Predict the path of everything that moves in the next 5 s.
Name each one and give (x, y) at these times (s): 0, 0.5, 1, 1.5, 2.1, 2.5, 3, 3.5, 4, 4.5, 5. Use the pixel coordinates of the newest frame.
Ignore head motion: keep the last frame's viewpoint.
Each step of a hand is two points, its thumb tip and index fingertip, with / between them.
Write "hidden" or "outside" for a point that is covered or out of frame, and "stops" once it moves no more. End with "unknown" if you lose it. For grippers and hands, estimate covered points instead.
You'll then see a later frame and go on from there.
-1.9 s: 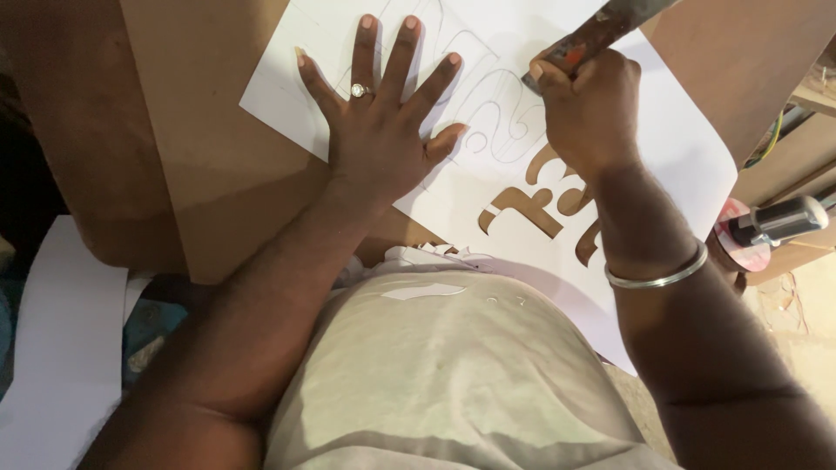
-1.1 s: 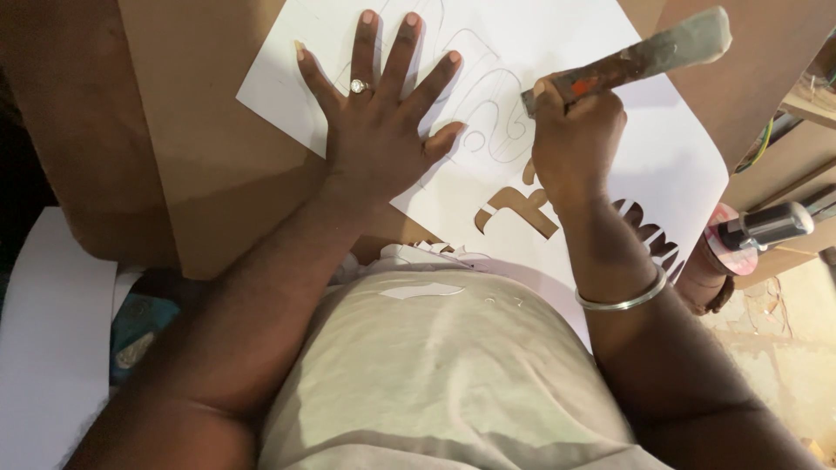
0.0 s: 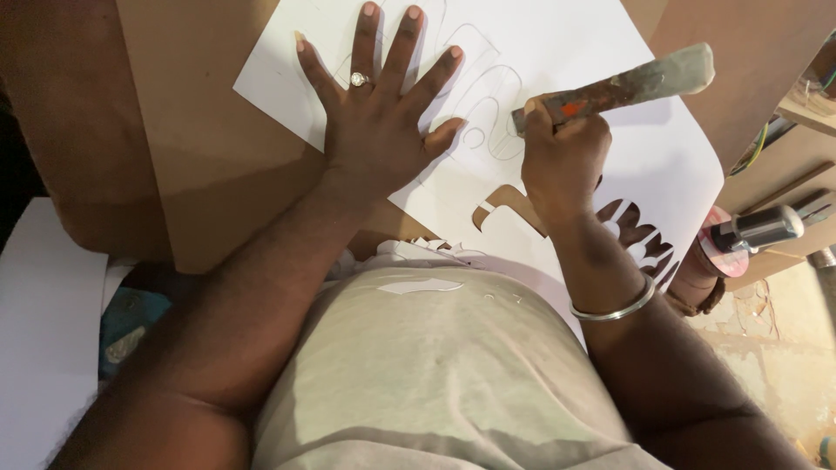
long metal cutting knife with orange mark: (610, 93) (602, 95) (592, 99) (608, 107) (599, 79) (598, 78) (588, 56) (592, 64) (593, 68) (594, 71) (592, 75)
right hand: (536, 108)/(530, 123) (529, 113)/(524, 119) (524, 119)/(521, 127) (529, 113)/(526, 118) (515, 95)/(517, 98) (517, 93)/(518, 95) (512, 85)/(511, 90) (515, 92)/(514, 97) stops

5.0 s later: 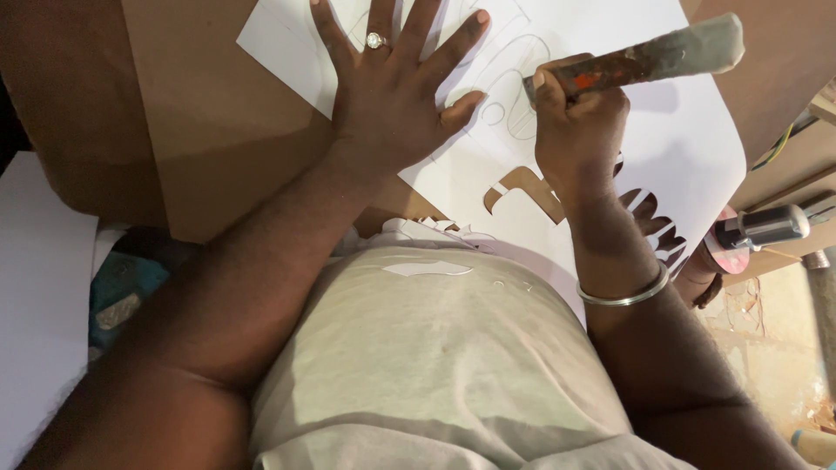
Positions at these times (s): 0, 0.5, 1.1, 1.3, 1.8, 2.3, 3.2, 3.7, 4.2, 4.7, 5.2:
left hand: (470, 101)/(476, 20) (459, 104)/(471, 21) (464, 98)/(468, 18) (464, 97)/(467, 19) (459, 99)/(465, 18) (458, 98)/(462, 20) (457, 96)/(456, 24) (455, 95)/(453, 26) stops

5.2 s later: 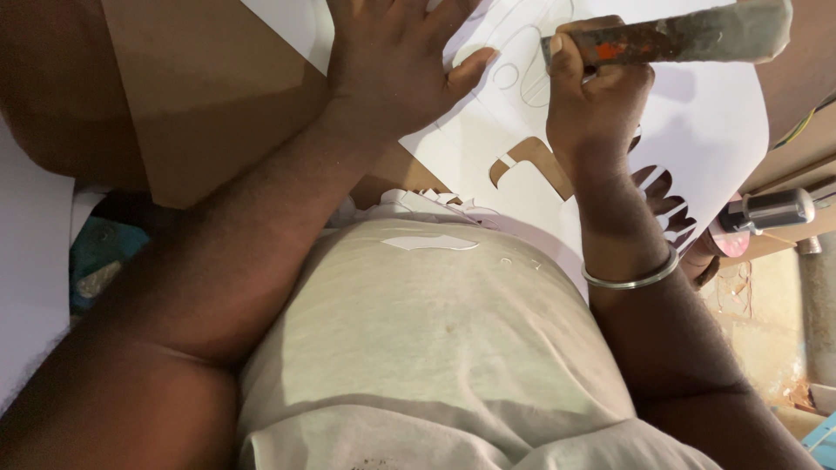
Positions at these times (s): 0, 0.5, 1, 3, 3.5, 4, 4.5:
long metal cutting knife with orange mark: (662, 40) (662, 41) (663, 43) (682, 74) (673, 43) (659, 17) (660, 8)
right hand: (558, 43)/(561, 40) (558, 42)/(560, 42) (560, 43)/(562, 41) (584, 49)/(587, 42) (577, 37)/(574, 36) (558, 30)/(553, 43) (558, 30)/(551, 43)

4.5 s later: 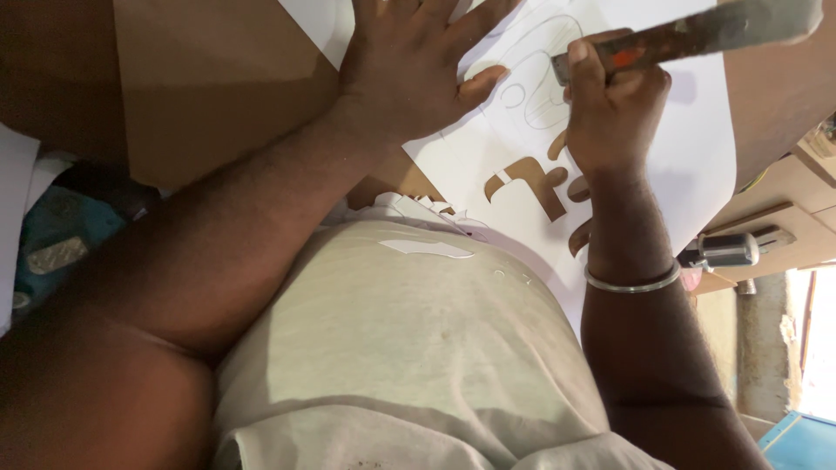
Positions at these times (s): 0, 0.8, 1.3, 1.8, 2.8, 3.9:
long metal cutting knife with orange mark: (677, 39) (667, 26) (668, 37) (667, 53) (657, 66) (641, 73)
left hand: (480, 80)/outside (494, 69)/outside stops
right hand: (580, 48)/(570, 60) (572, 45)/(561, 79) (571, 49)/(557, 79) (568, 62)/(562, 71) (561, 67)/(559, 76) (548, 80)/(543, 93)

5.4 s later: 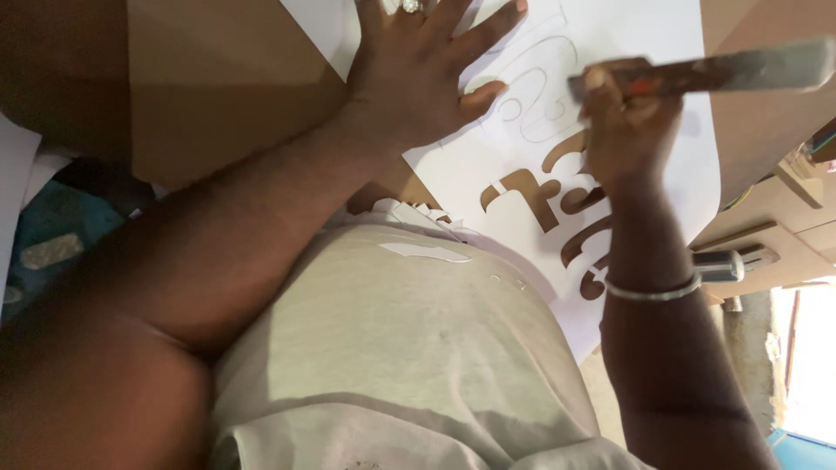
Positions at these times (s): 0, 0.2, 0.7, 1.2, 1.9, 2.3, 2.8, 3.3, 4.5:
long metal cutting knife with orange mark: (695, 76) (699, 35) (696, 31) (659, 26) (642, 33) (673, 35) (687, 52) (684, 58) (678, 70)
left hand: (492, 87)/(506, 5) (495, 88)/(505, 11) (488, 91)/(503, 14) (488, 91)/(505, 11) (486, 94)/(505, 16) (488, 90)/(502, 13) (478, 93)/(496, 14) (488, 85)/(489, 12) (486, 87)/(477, 16)
right hand: (592, 80)/(589, 82) (608, 45)/(599, 57) (598, 40)/(589, 60) (600, 44)/(601, 60) (593, 45)/(601, 66) (600, 58)/(598, 93) (597, 56)/(585, 88) (594, 55)/(582, 88) (588, 63)/(583, 70)

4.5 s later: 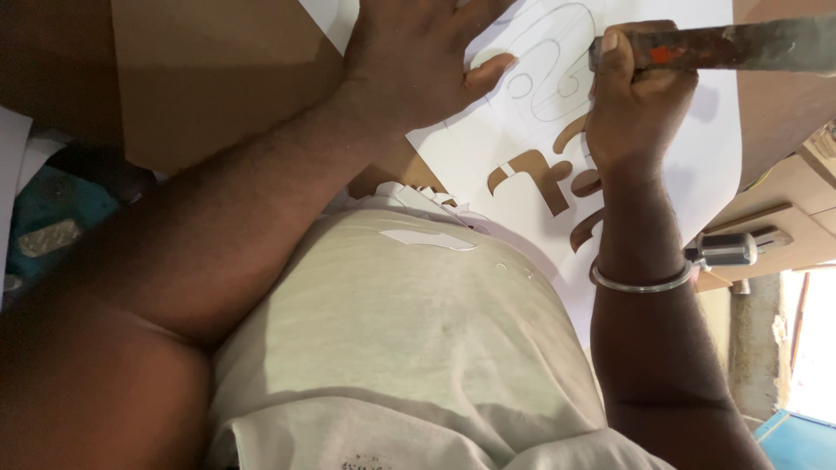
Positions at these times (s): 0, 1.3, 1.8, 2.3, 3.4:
long metal cutting knife with orange mark: (715, 48) (707, 75) (712, 75) (711, 74) (699, 88)
left hand: (504, 64)/outside (501, 65)/outside (507, 65)/outside (494, 73)/(496, 6) (494, 74)/(497, 7)
right hand: (616, 40)/(610, 48) (612, 45)/(603, 54) (615, 47)/(606, 56) (616, 50)/(609, 51) (602, 60)/(595, 68)

